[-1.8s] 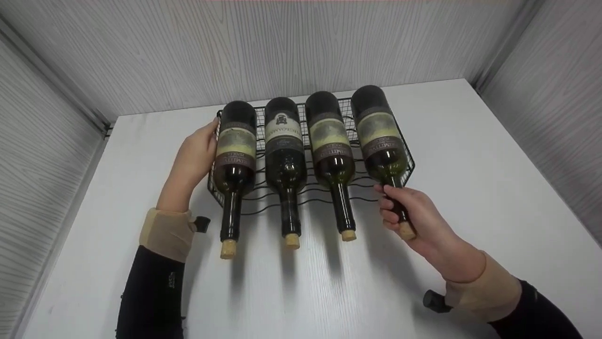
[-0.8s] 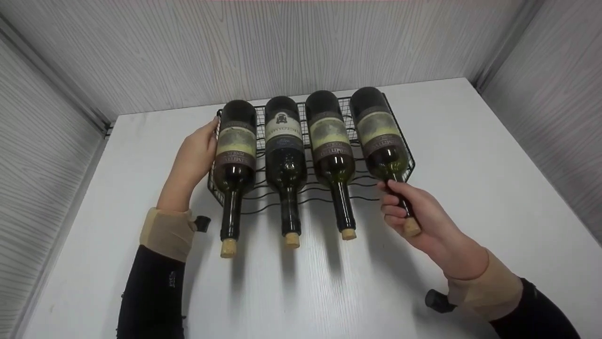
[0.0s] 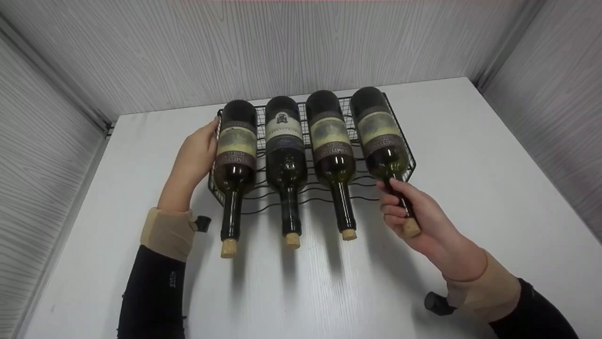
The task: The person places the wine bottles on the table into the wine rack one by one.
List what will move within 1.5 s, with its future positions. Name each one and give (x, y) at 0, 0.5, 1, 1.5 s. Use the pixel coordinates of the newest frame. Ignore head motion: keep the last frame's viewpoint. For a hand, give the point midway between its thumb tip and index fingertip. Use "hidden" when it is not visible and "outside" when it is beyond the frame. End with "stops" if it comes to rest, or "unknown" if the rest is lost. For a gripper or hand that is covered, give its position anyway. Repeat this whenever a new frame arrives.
right hand: (381, 178) (381, 178) (388, 177) (424, 167)

